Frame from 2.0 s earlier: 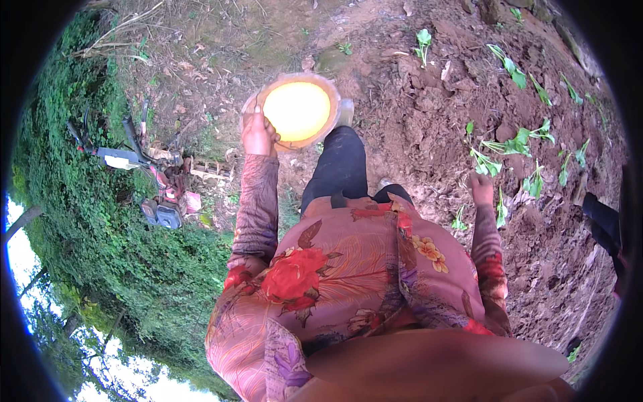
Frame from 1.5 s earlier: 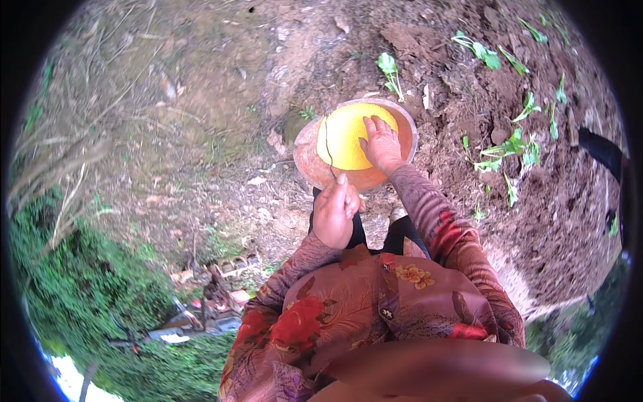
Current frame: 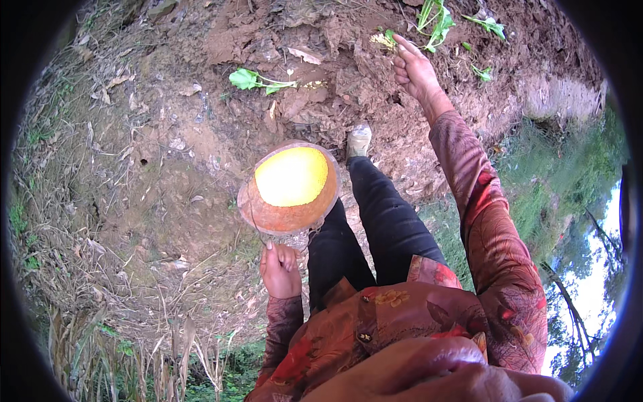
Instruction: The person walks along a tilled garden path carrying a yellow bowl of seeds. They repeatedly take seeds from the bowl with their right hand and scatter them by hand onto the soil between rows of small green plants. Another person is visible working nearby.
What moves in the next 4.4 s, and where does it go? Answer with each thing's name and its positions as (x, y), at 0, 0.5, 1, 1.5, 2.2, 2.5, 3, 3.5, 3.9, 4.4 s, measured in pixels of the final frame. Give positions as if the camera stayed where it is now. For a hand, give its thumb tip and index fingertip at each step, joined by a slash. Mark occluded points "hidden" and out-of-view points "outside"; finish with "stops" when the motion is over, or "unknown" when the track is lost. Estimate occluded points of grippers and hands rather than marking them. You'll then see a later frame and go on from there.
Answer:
orange bucket of yellow seeds with wire handle: (289, 188) (333, 160) (356, 147) (349, 134) (218, 154) (185, 179) (198, 155) (214, 57) (176, 15) outside
left hand: (267, 242)/(279, 260) (294, 220)/(305, 245) (319, 209)/(332, 236) (344, 179)/(353, 207) (218, 199)/(232, 221) (173, 218)/(185, 236) (157, 203)/(166, 220) (106, 145)/(109, 172) (45, 131)/(40, 166) (93, 56)/(89, 57)
right hand: (401, 47)/(393, 39) (438, 99)/(430, 98) (475, 74)/(472, 75) (332, 154)/(336, 148) (255, 45)/(247, 53) (312, 19)/(308, 29) outside outside unknown

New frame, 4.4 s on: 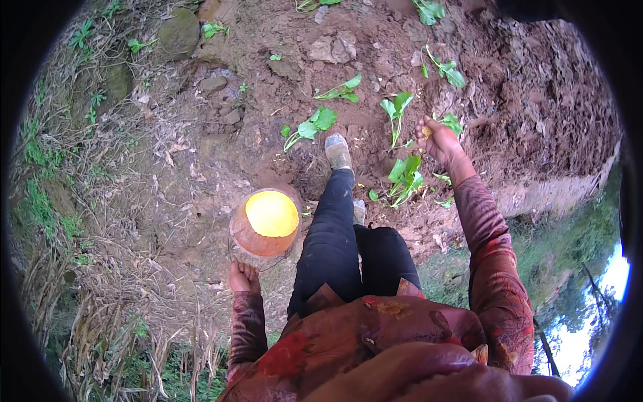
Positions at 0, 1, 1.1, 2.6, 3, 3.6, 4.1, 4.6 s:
orange bucket of yellow seeds with wire handle: (266, 223) (299, 57) (316, 36) (334, 33) (339, 31) (343, 27) (364, 11) outside
left hand: (233, 259)/(240, 270) (293, 96)/(308, 114) (307, 73)/(321, 90) (309, 66)/(322, 79) (306, 55)/(316, 70) (299, 39)/(302, 54) (340, 26)/(347, 40) outside
right hand: (426, 116)/(421, 121) (334, 106)/(336, 105) (350, 109)/(356, 109) outside (450, 21)/(444, 22) (514, 78)/(510, 76) (468, 66)/(461, 61) (370, 54)/(373, 53)

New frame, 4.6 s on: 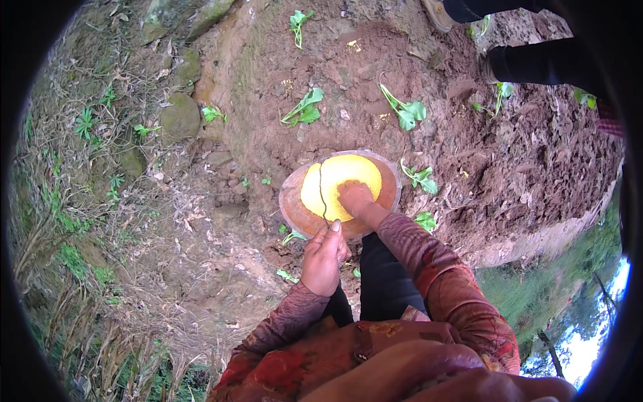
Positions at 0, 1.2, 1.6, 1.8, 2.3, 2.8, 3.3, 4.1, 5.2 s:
orange bucket of yellow seeds with wire handle: (339, 193) (276, 56) (278, 61) (289, 55) (314, 44) (349, 29) (447, 26) (595, 113) (554, 48)
left hand: (335, 223)/(338, 244) (302, 72)/(313, 91) (298, 79)/(312, 91) (304, 78)/(316, 89) (307, 68)/(318, 80) (322, 42)/(323, 58) (429, 28)/(433, 42) (597, 119)/(598, 128) (572, 70)/(570, 74)
right hand: (339, 199)/(343, 192) outside outside outside outside (483, 36)/(476, 34) (398, 81)/(397, 77) (535, 106)/(530, 106) (541, 12)/(535, 8)

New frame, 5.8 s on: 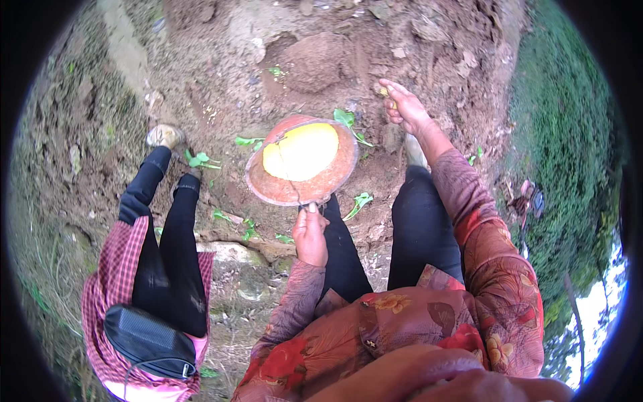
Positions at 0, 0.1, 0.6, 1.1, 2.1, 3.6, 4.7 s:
orange bucket of yellow seeds with wire handle: (302, 161) (306, 155) (365, 113) (474, 87) (500, 103) (495, 84) (505, 77)
left hand: (309, 204)/(316, 223) (304, 200)/(311, 219) (342, 150)/(350, 173) (469, 92)/(470, 112) (506, 106)/(506, 121) (495, 105)/(497, 121) (519, 109)/(517, 120)
right hand: (390, 88)/(383, 91) (406, 89)/(397, 90) (472, 94)/(466, 89) (491, 151)/(490, 149) (478, 139)/(474, 134) (524, 68)/(520, 66) (504, 34)/(501, 37)

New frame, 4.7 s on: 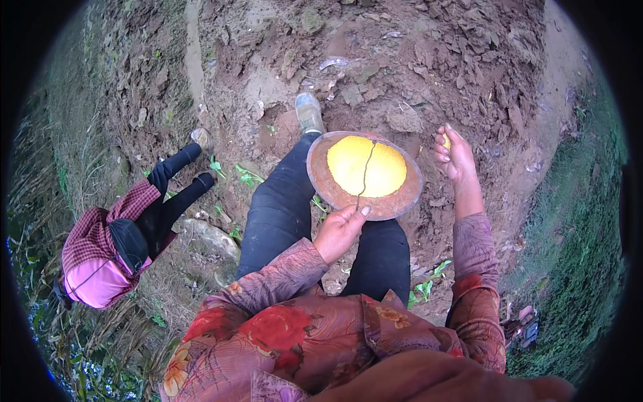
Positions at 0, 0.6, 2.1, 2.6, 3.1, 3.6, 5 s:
orange bucket of yellow seeds with wire handle: (365, 175) (308, 69) (219, 23) (199, 73) (203, 74) (217, 34) outside
left hand: (366, 210)/(369, 221) (322, 104)/(321, 121) (218, 31)/(225, 34) (202, 78)/(210, 77) (202, 89)/(204, 92) (204, 58)/(205, 64) outside
right hand: (446, 126)/(439, 130) (335, 25)/(332, 32) (228, 1)/(231, 5) (197, 15)/(197, 21) outside outside outside

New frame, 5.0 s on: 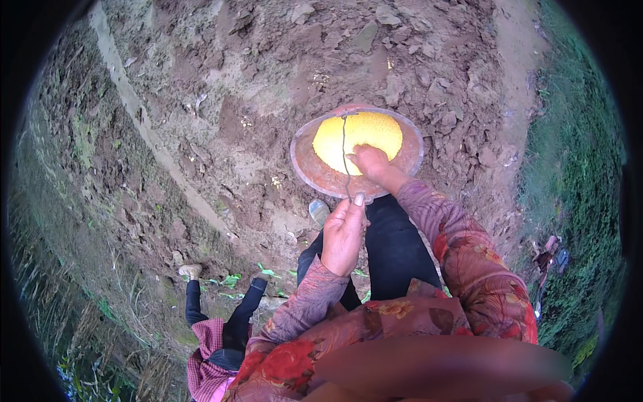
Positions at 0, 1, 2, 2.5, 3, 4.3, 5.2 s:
orange bucket of yellow seeds with wire handle: (357, 151) (339, 108) (177, 1) outside outside outside (174, 25)
left hand: (355, 198)/(363, 214) (329, 140)/(335, 163) (160, 22)/(156, 35) outside outside outside (163, 47)/(168, 50)
right hand: (351, 156)/(356, 152) (468, 77)/(462, 82) outside outside unknown

